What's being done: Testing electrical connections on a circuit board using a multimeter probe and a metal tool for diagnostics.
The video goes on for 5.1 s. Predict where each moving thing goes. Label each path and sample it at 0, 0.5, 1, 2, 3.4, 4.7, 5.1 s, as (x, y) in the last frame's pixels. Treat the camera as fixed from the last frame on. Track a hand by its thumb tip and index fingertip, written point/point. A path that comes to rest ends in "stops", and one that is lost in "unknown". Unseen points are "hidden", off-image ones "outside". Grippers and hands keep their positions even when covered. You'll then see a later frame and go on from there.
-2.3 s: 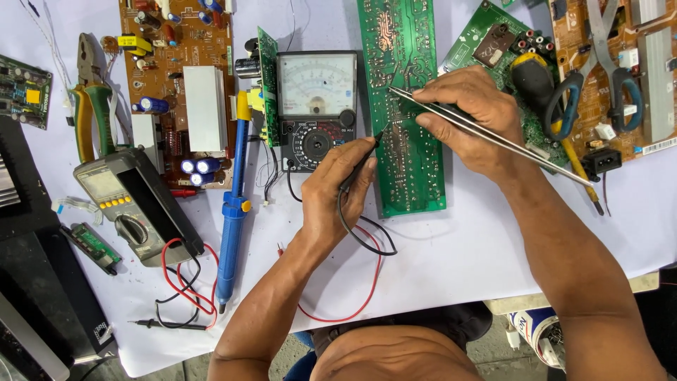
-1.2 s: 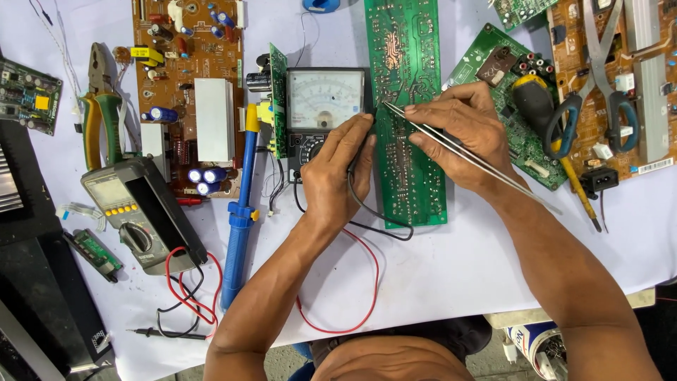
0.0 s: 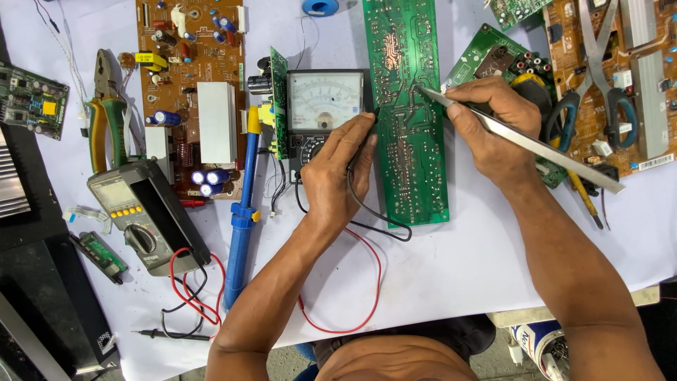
long metal tweezers: (518, 139) (514, 142) (532, 140) (508, 167) (522, 160) (534, 158) (539, 150)
left hand: (373, 135)/(377, 120) (377, 139)/(381, 121) (386, 147)/(388, 132) (379, 142)/(382, 127) (378, 149)/(384, 135) (381, 155)/(385, 144) (383, 156)/(387, 147)
right hand: (453, 101)/(453, 96) (452, 101)/(451, 96) (448, 114)/(450, 113) (440, 122)/(437, 123) (435, 133)/(438, 134) (447, 126)/(445, 130) (440, 136)/(441, 140)

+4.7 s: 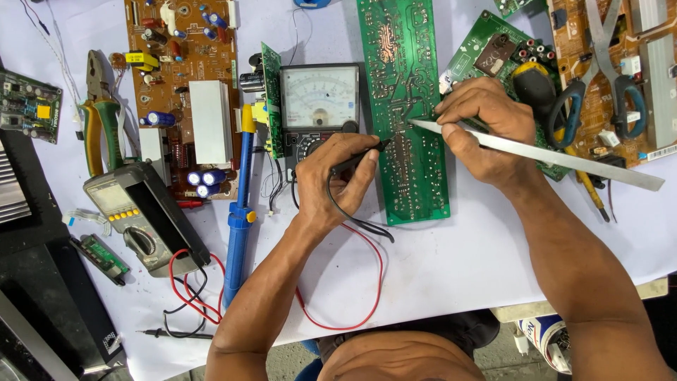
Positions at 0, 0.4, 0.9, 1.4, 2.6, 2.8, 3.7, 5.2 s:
long metal tweezers: (534, 152) (539, 144) (534, 146) (520, 152) (516, 148) (535, 140) (525, 146) (512, 154)
black multimeter probe with cable: (358, 159) (358, 158) (354, 161) (351, 162) (348, 157) (347, 160) (346, 161) (340, 164)
left hand: (375, 152)/(380, 140) (378, 153)/(382, 144) (373, 152)/(379, 146) (368, 151)/(375, 148) (363, 146)/(370, 142) (365, 150)/(371, 150) (362, 149)/(368, 155) (361, 152)/(363, 151)
right hand: (444, 120)/(442, 124) (436, 131)/(438, 135) (434, 133)/(435, 135) (427, 136)/(429, 134) (425, 135)/(424, 130) (432, 139)/(432, 140) (427, 147)/(427, 149) (427, 157)/(423, 158)

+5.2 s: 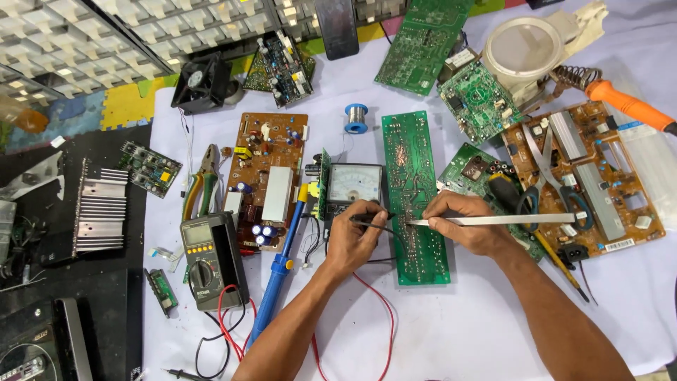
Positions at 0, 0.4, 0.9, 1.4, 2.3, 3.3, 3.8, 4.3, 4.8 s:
right hand: (430, 220)/(428, 222) (428, 221)/(425, 220) (429, 223)/(427, 223) (429, 213)/(430, 214) (432, 208)/(431, 205) (429, 208)/(430, 206) (426, 207)/(427, 204) (428, 208)/(428, 207) (425, 204)/(426, 198)

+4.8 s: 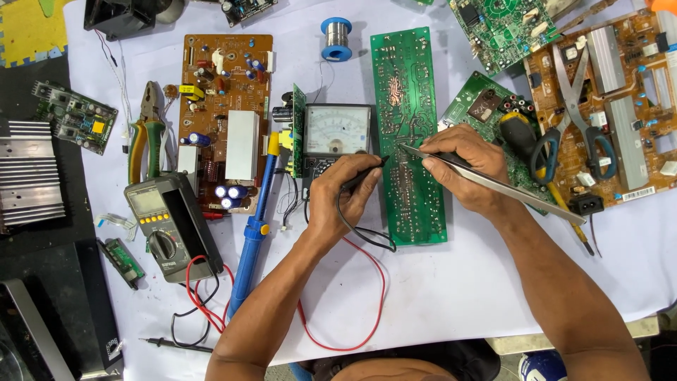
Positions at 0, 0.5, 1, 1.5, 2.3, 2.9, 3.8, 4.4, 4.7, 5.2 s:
long metal tweezers: (491, 183) (490, 181) (510, 179) (498, 188) (505, 183) (512, 174) (511, 173) (503, 180) (503, 181) (511, 178)
right hand: (424, 158)/(425, 150) (426, 156)/(429, 149) (437, 153)/(438, 150) (434, 150)/(434, 147) (438, 148)/(439, 148) (437, 153)/(435, 152) (431, 162)/(429, 162) (428, 159)/(427, 157) (428, 162)/(426, 158) (432, 161)/(431, 160)

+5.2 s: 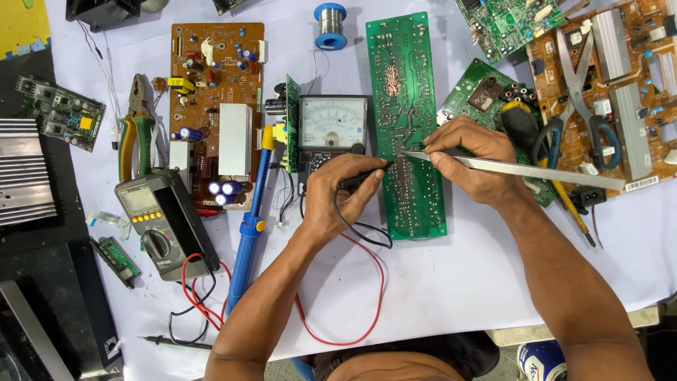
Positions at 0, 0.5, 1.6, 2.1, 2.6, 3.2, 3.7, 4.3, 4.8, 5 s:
long metal tweezers: (513, 169) (503, 174) (518, 166) (518, 162) (517, 163) (486, 214) (491, 222) (490, 224) (496, 213) (489, 220)
black multimeter probe with cable: (362, 177) (358, 176) (361, 182) (361, 182) (359, 184) (364, 190) (360, 202) stops
left hand: (382, 172)/(387, 164) (376, 170)/(382, 161) (383, 177)/(388, 172) (382, 179)/(388, 174) (379, 181)/(384, 174) (385, 192)/(387, 178) (381, 197)/(382, 188) (381, 196)/(383, 191) (380, 190)/(383, 180) (382, 198)/(383, 191)
right hand: (431, 153)/(430, 152) (426, 154)/(426, 151) (434, 161)/(432, 162) (433, 161)/(432, 161) (431, 170)/(432, 169) (411, 198)/(411, 180) (419, 192)/(420, 185) (417, 202)/(413, 193) stops

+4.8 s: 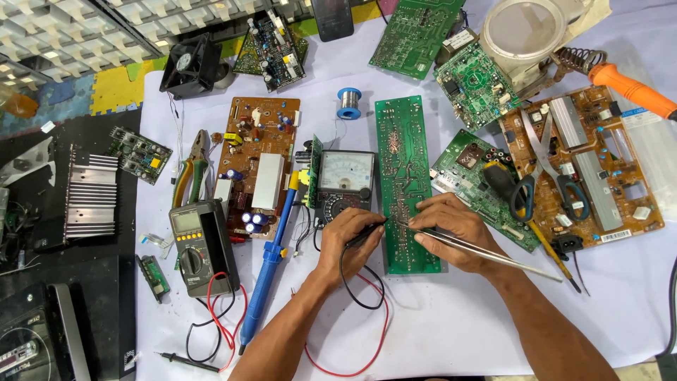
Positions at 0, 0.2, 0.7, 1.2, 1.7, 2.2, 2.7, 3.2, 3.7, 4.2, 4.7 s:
long metal tweezers: (479, 250) (473, 255) (469, 261) (476, 253) (469, 256) (474, 252) (467, 257) (466, 255) (471, 253) (474, 243) (472, 250)
left hand: (383, 226)/(385, 218) (384, 232)/(385, 226) (381, 230)/(382, 224) (383, 233)/(384, 228) (382, 232)/(382, 226) (380, 233)/(380, 229) (380, 233)/(381, 229) (382, 233)/(382, 228) (387, 238)/(385, 233) (388, 231)/(389, 226) (389, 229)/(392, 222)
right hand: (414, 236)/(413, 229) (411, 236)/(412, 228) (409, 240)/(407, 228) (416, 233)/(412, 225) (417, 238)/(409, 223) (418, 238)/(410, 223) (416, 240)/(409, 223) (417, 234)/(412, 216) (417, 239)/(411, 226) (418, 221)/(417, 212) (415, 227)/(414, 215)

